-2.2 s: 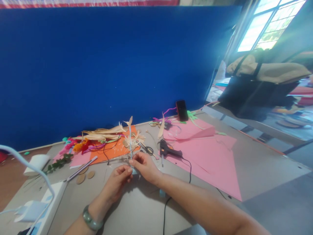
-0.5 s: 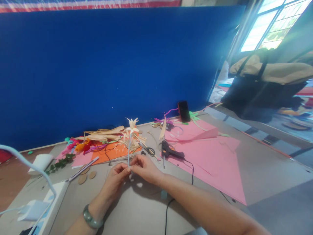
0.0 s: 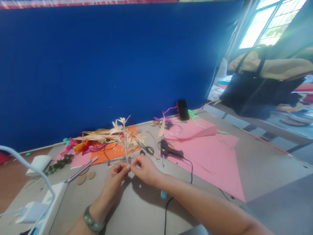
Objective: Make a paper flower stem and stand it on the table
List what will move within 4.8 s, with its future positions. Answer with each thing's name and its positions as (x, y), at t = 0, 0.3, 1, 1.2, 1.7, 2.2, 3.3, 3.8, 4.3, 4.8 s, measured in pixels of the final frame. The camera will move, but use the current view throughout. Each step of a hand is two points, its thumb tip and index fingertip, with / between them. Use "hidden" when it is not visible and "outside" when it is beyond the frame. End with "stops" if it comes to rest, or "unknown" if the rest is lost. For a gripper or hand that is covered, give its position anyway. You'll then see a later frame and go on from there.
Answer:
cream paper flower sprig with blue stem: (126, 144) (123, 144) (123, 143) (119, 144) (124, 146) (124, 147) (126, 147) (126, 145) (123, 151) (125, 153)
light blue paper strip: (164, 195) (164, 194) (165, 195) (166, 195) (166, 194) (166, 195) (165, 194) (165, 195) (164, 194) (133, 174)
left hand: (129, 166)/(128, 169) (129, 165)/(127, 169) (128, 168)/(126, 171) (129, 168)/(126, 170) (132, 170)/(128, 173) (133, 172)/(129, 174) (135, 170)/(131, 173) (135, 172)/(132, 173) (127, 165)/(127, 165) (128, 166)/(127, 169)
right hand: (133, 167)/(134, 169) (133, 166)/(134, 169) (131, 168)/(133, 170) (131, 168)/(133, 170) (129, 164)/(131, 165) (129, 167)/(131, 166) (128, 168)/(131, 168) (129, 166)/(132, 166) (128, 170)/(128, 172) (130, 166)/(131, 161)

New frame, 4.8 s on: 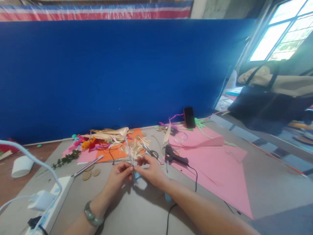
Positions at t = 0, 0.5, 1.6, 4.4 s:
light blue paper strip: (137, 176) (139, 178) (139, 176) (141, 182)
left hand: (133, 167)/(132, 171) (138, 172)/(135, 173) (135, 169)/(132, 171) unknown
right hand: (135, 167)/(137, 163) (136, 163)/(140, 160) (137, 163)/(141, 162) (131, 170)/(133, 174)

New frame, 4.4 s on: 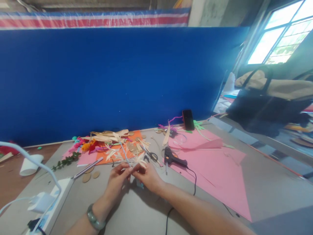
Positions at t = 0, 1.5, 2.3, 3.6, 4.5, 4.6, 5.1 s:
cream paper flower sprig with blue stem: (127, 157) (134, 152) stops
right hand: (131, 172)/(132, 176) (136, 163)/(138, 170) stops

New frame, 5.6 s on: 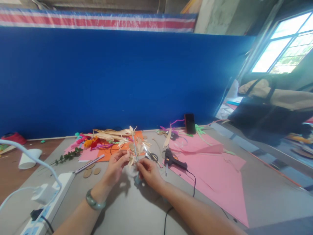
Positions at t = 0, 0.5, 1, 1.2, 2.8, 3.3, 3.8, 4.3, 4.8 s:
left hand: (129, 155)/(130, 155) (130, 155)/(127, 159) (128, 155)/(132, 150) (132, 156)/(134, 150) (135, 158)/(137, 160) unknown

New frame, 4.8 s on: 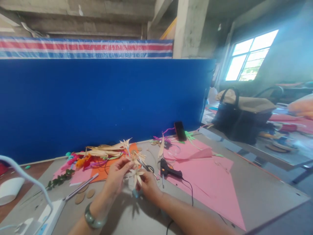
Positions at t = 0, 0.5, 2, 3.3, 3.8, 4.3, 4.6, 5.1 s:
cream paper flower sprig with blue stem: (134, 164) (136, 160) (127, 168) (136, 158) (133, 147) (124, 146) (121, 145) (119, 146)
light blue paper strip: (136, 193) (137, 191) (135, 202) (137, 193) (151, 192) (147, 195) (146, 192) (142, 189)
left hand: (134, 162)/(133, 162) (112, 151)/(111, 148) (119, 161)/(121, 157) (109, 150)/(114, 150) (133, 169)/(133, 168) (129, 167)/(131, 166) (127, 163)/(129, 162) (127, 162)/(125, 163)
right hand: (134, 177)/(136, 183) (136, 172)/(136, 178) (131, 182)/(132, 187) (135, 172)/(136, 174) (133, 162)/(135, 162) (126, 160)/(127, 161) (126, 160)/(124, 160) (127, 169)/(127, 167)

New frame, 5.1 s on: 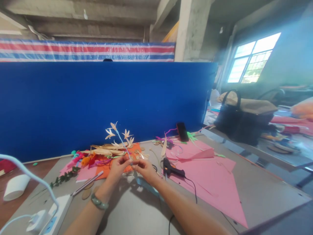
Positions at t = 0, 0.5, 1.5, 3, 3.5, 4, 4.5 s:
cream paper flower sprig with blue stem: (124, 145) (125, 147) (124, 144) (128, 143) (128, 143) (128, 145) (138, 147)
light blue paper strip: (147, 186) (145, 186) (141, 187) (128, 192) (128, 192) (129, 194) (132, 194)
left hand: (132, 160)/(130, 161) (132, 160)/(130, 161) (133, 161)/(131, 161) (133, 162)/(128, 164) (134, 162)/(128, 165) (135, 162)/(131, 164) (140, 168)/(138, 171)
right hand: (132, 166)/(131, 165) (133, 167)/(135, 170) (133, 165)/(133, 170) (131, 168)/(131, 168) (130, 169)/(131, 170) (136, 162)/(136, 163) (139, 160)/(139, 162)

